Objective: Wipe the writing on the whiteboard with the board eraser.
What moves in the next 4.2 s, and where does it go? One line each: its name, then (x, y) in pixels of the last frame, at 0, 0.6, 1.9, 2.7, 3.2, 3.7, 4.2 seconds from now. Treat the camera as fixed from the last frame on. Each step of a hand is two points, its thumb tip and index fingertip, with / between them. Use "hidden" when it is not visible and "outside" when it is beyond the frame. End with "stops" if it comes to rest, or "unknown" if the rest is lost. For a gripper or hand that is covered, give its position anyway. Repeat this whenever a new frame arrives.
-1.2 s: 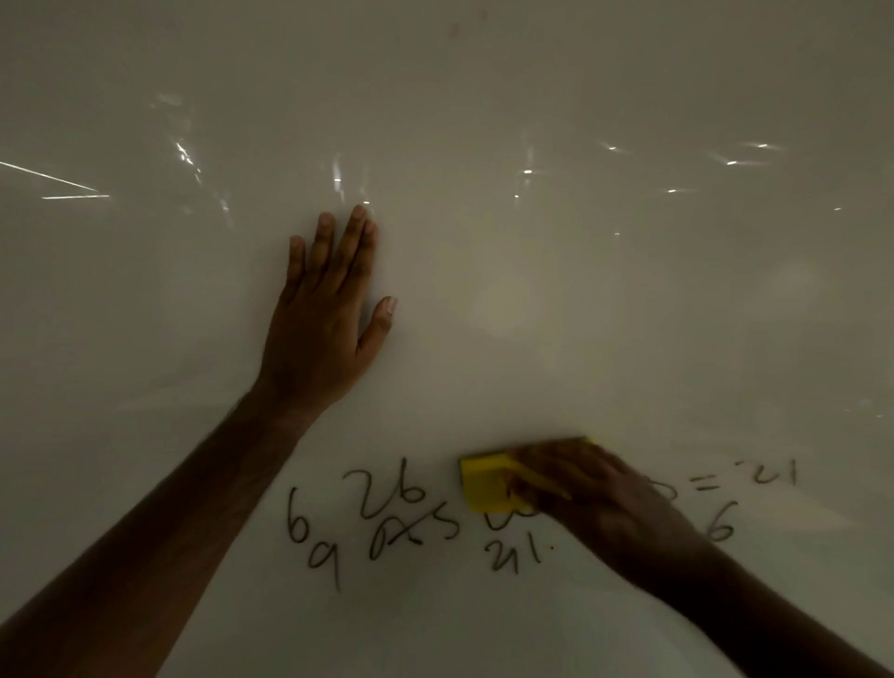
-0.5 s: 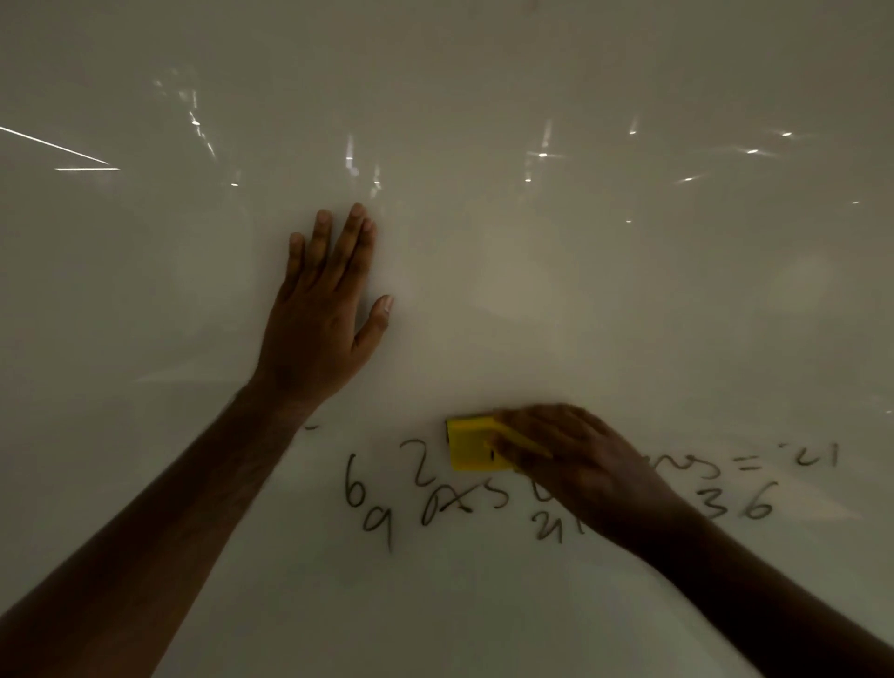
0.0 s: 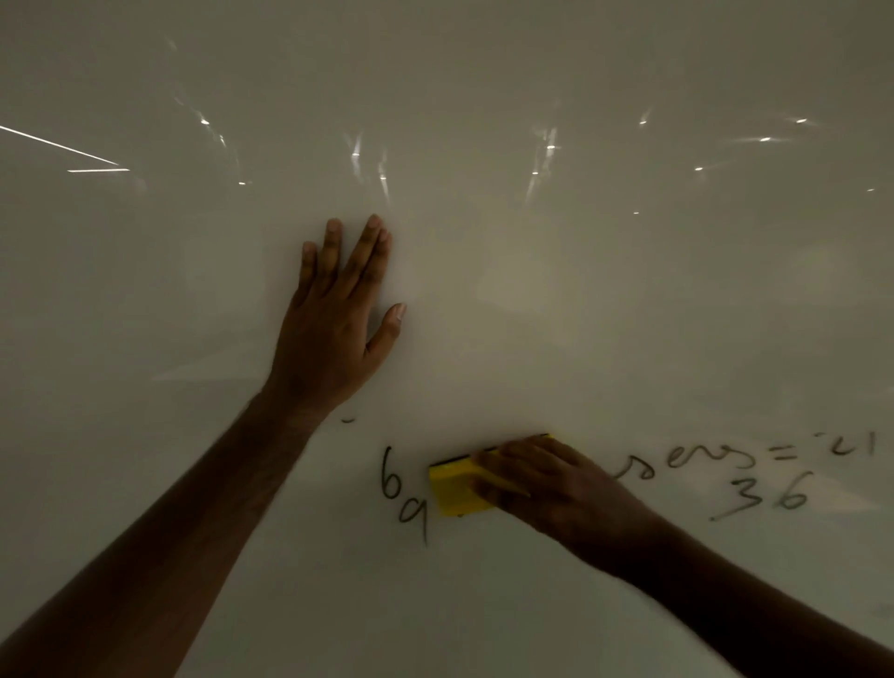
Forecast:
yellow board eraser: (492, 477) (427, 501) (444, 543) (519, 506) (555, 523) (568, 480) (623, 425)
left hand: (394, 299)/(371, 229) (358, 307)/(322, 237) (334, 315)/(303, 252) (364, 363)/(333, 306) (386, 377)/(364, 318) (448, 348)/(424, 288) (476, 347)/(462, 289)
right hand: (510, 481)/(481, 460) (446, 503)/(416, 486) (455, 547)/(427, 547) (542, 507)/(509, 499) (581, 532)/(548, 520) (593, 492)/(565, 474) (639, 446)/(621, 418)

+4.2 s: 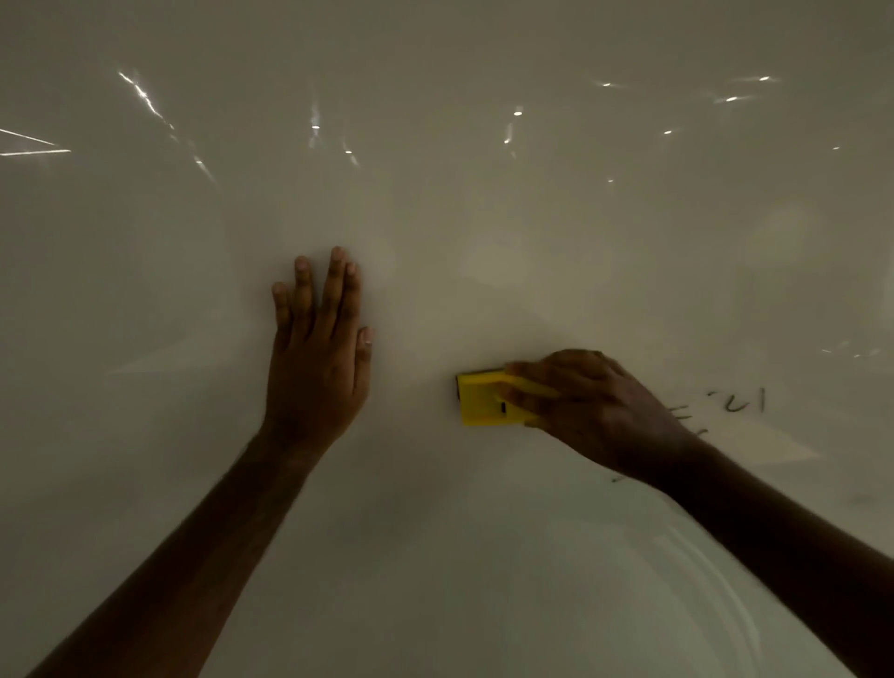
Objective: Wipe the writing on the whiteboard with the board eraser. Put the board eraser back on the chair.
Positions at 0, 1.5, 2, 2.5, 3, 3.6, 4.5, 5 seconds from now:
yellow board eraser: (514, 396) (657, 461) (720, 381) (768, 385) (741, 430) (639, 499) (831, 605) outside
left hand: (364, 324)/(342, 265) (515, 322)/(499, 257) (553, 316)/(530, 251) (582, 316)/(560, 249) (582, 317)/(562, 251) (578, 321)/(562, 255) (633, 461)/(613, 396) outside/(683, 619)
right hand: (530, 416)/(511, 390) (680, 476)/(655, 455) (733, 409)/(721, 375) (787, 410)/(775, 375) (754, 440)/(737, 410) (667, 519)/(638, 507) (833, 649)/(849, 575) outside

